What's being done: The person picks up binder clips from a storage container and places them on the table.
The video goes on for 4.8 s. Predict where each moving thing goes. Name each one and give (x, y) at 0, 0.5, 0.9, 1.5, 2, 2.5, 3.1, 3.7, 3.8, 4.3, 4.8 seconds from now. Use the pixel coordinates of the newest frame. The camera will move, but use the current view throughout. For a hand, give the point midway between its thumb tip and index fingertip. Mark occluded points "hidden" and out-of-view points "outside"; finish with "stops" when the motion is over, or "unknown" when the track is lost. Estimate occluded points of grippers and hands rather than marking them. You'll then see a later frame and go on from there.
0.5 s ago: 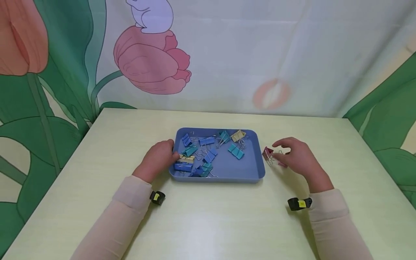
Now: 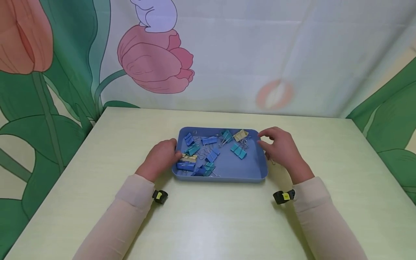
teal binder clip: (239, 150) (239, 150) (239, 150) (236, 150) (236, 150) (243, 141) (268, 143) (280, 164) (280, 168) (281, 174) (278, 173)
right hand: (248, 138) (235, 136) (232, 139) (232, 137) (233, 137) (241, 129) (264, 132) (272, 149) (272, 153) (271, 159) (268, 157)

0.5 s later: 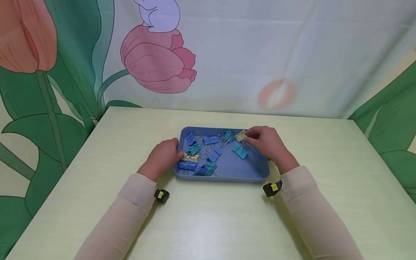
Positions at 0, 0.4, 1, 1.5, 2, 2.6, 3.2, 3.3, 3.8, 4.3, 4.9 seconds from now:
teal binder clip: (240, 150) (240, 150) (237, 150) (238, 150) (245, 141) (270, 143) (282, 164) (282, 168) (283, 175) stops
right hand: (236, 136) (234, 139) (234, 138) (235, 137) (243, 130) (266, 132) (274, 150) (274, 153) (273, 159) (270, 157) (270, 157)

